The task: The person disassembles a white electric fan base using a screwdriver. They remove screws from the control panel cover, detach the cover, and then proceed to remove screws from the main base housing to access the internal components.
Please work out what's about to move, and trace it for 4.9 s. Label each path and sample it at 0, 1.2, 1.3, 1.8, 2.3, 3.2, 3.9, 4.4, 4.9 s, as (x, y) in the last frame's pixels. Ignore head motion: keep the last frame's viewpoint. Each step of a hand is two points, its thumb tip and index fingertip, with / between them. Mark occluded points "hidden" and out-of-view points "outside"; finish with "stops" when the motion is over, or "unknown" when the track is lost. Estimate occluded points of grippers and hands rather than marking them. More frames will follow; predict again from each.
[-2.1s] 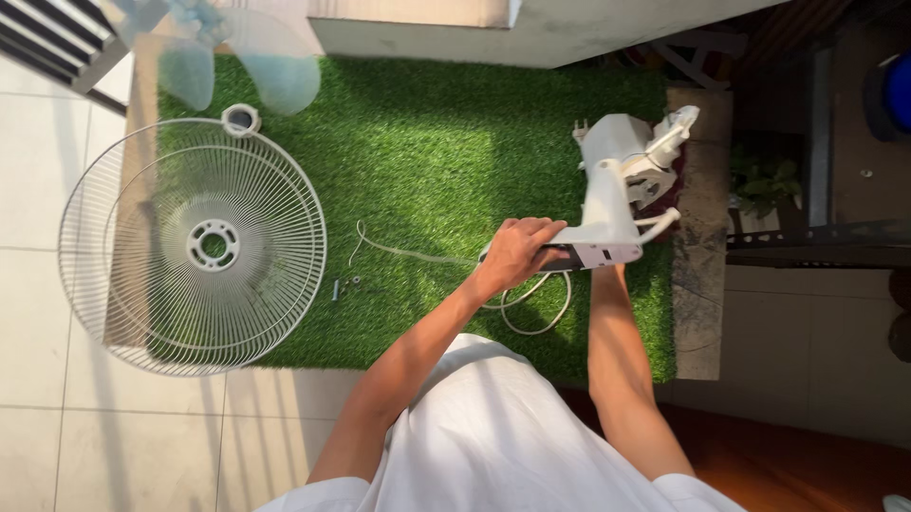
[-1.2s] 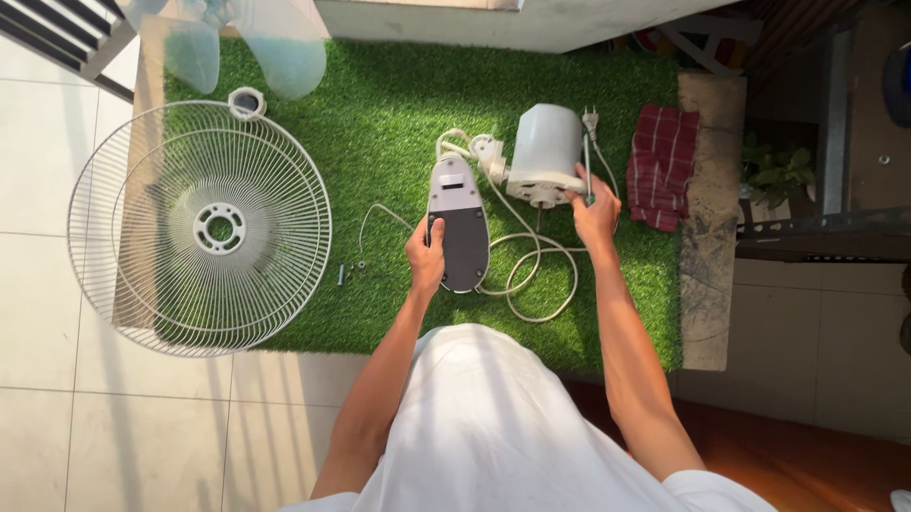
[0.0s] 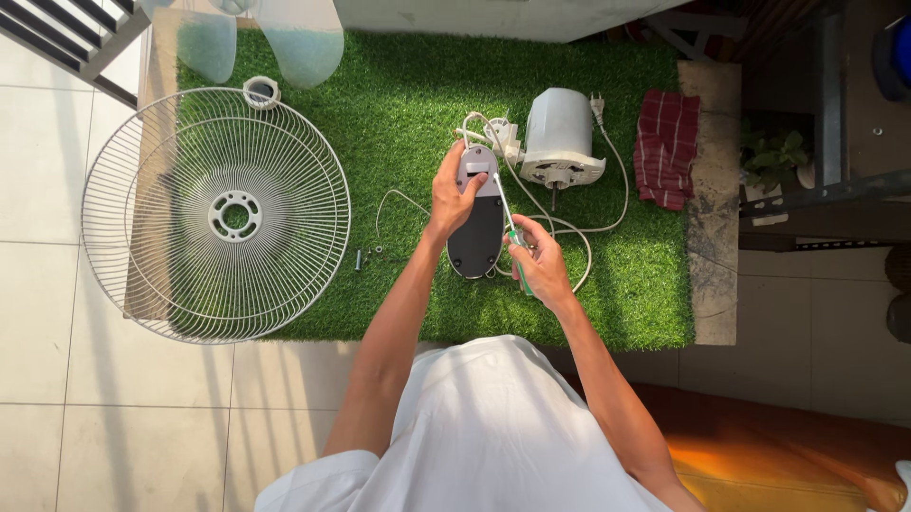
green-handled screwdriver: (514, 236) (499, 206) (501, 207) (505, 207) (523, 184) (512, 176) stops
right hand: (510, 248)/(512, 217) (498, 225)/(500, 196) (498, 225)/(500, 196) (505, 210)/(500, 188) (532, 171)/(518, 175) (520, 182)/(526, 190) (519, 193)/(527, 195) (523, 183)/(513, 171) (504, 187)/(525, 188)

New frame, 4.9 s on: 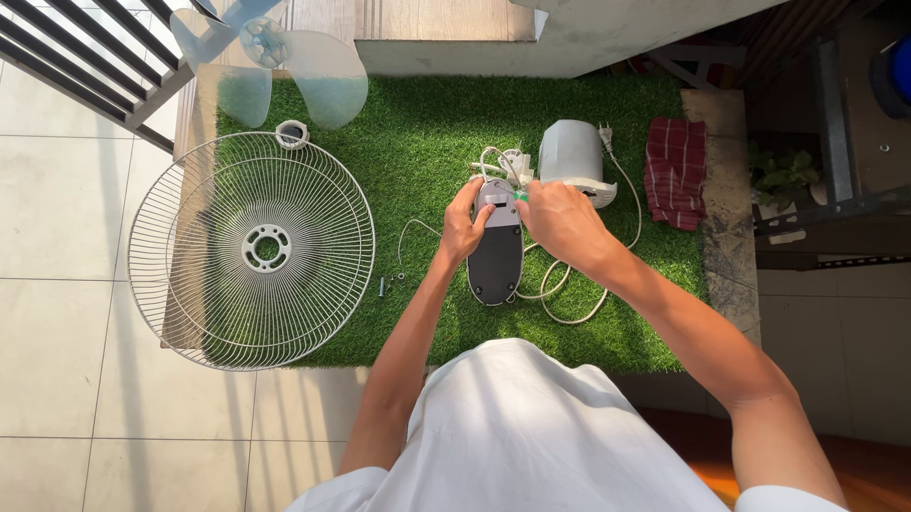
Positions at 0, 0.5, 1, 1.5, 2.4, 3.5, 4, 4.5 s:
white fan base with black plate: (495, 243) (499, 239) (503, 236) (501, 226) (494, 232) (484, 215) stops
green-handled screwdriver: (520, 193) (515, 186) (515, 192) (526, 196) (524, 188) (521, 198) (512, 230) (524, 225)
left hand: (493, 205)/(482, 177) (491, 205)/(481, 177) (490, 206)/(478, 177) (490, 205)/(480, 178) (493, 206)/(480, 177) (505, 197)/(520, 175) (527, 213)/(525, 200) (511, 210)/(485, 178)
right hand: (517, 206)/(538, 207) (532, 204)/(523, 198) (506, 199)/(518, 172) (518, 205)/(540, 203) (516, 200)/(528, 183) (540, 214)/(527, 194) (525, 230)/(530, 191) (526, 248)/(532, 225)

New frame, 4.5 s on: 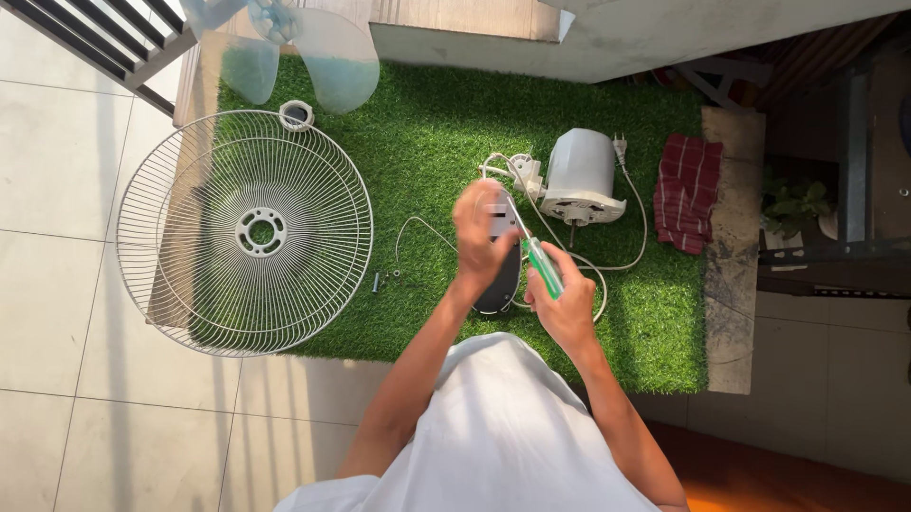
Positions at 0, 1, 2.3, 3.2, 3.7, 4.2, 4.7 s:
green-handled screwdriver: (531, 246) (534, 246) (535, 245) (532, 236) (533, 223) (542, 220) (546, 220)
right hand: (530, 270)/(539, 245) (537, 265)/(543, 247) (538, 263)/(544, 246) (534, 253)/(538, 236) (536, 232)/(540, 216) (564, 242)/(551, 220) (549, 232)/(569, 201)

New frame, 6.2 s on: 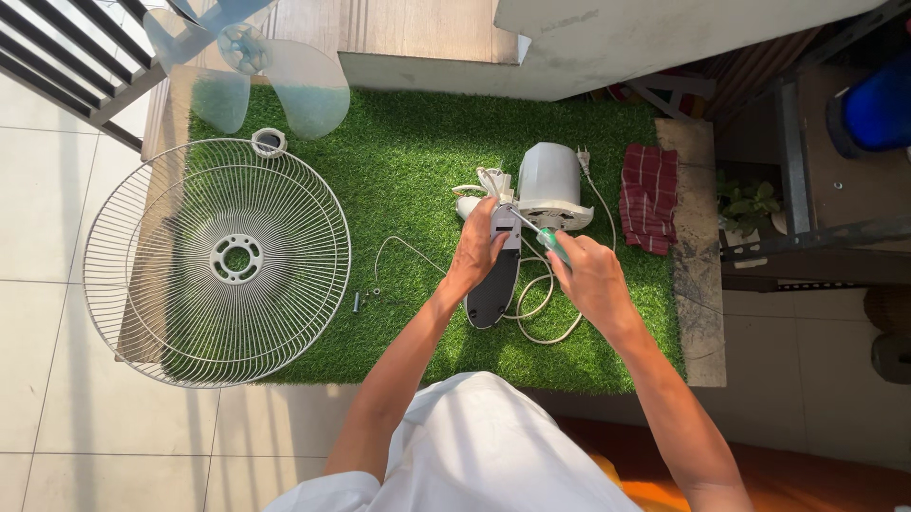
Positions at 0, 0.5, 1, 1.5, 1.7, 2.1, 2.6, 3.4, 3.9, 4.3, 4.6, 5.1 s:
green-handled screwdriver: (545, 236) (545, 233) (530, 233) (520, 232) (518, 230) (516, 230) (522, 228) (522, 236) (522, 253) (533, 252) (539, 260) (541, 262)
left hand: (507, 235)/(498, 199) (501, 225)/(508, 203) (498, 216)/(495, 207) (489, 212)/(485, 205) (489, 214)/(489, 201) (488, 212)/(490, 204) (491, 213)/(489, 205) (453, 233)/(455, 222) (373, 300)/(370, 296) (375, 315)/(367, 308) (373, 317)/(366, 314) (365, 320)/(362, 320)
right hand: (551, 256)/(556, 235) (550, 254)/(556, 236) (551, 253)/(534, 242) (518, 249)/(529, 229) (528, 250)/(520, 235) (514, 248)/(529, 214) (538, 248)/(525, 240) (539, 239)/(543, 223) (550, 253)/(551, 246) (562, 260)/(561, 255) (565, 269)/(563, 262) (570, 272)/(567, 265)

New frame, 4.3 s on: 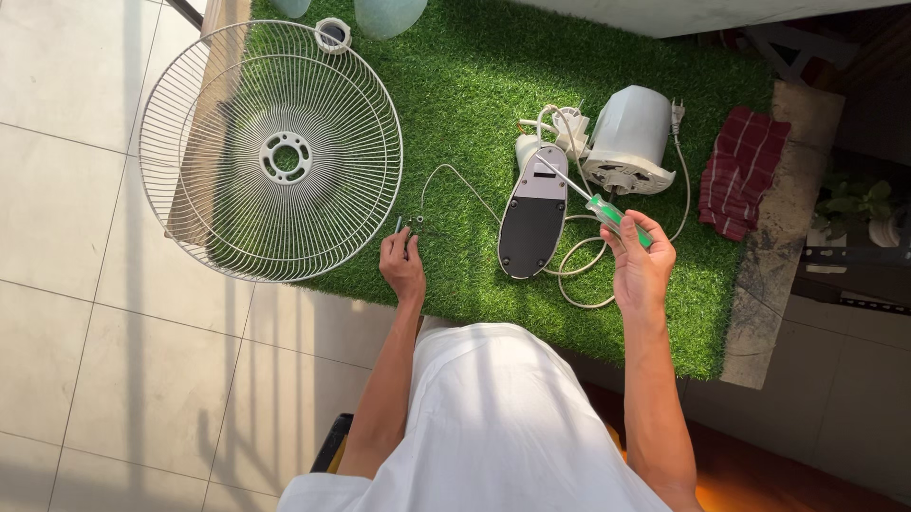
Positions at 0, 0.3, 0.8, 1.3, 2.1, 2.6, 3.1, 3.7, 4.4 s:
green-handled screwdriver: (596, 205) (601, 215) (603, 218) (598, 221) (612, 233) (604, 234) (592, 217) (595, 203) (576, 208)
left hand: (413, 237)/(406, 229) (411, 240)/(404, 234) (402, 240)/(399, 239) (389, 233)/(386, 229) (526, 199)/(524, 184) (558, 221)/(560, 208) (538, 201)/(526, 158) (526, 198)/(515, 157) (525, 202)/(513, 161)
right hand: (628, 220)/(627, 215) (628, 231)/(628, 223) (633, 235)/(630, 227) (630, 238)/(626, 231) (628, 249)/(632, 241) (611, 249)/(621, 240) (591, 231)/(602, 231) (614, 232)/(597, 200) (574, 225)/(593, 231)

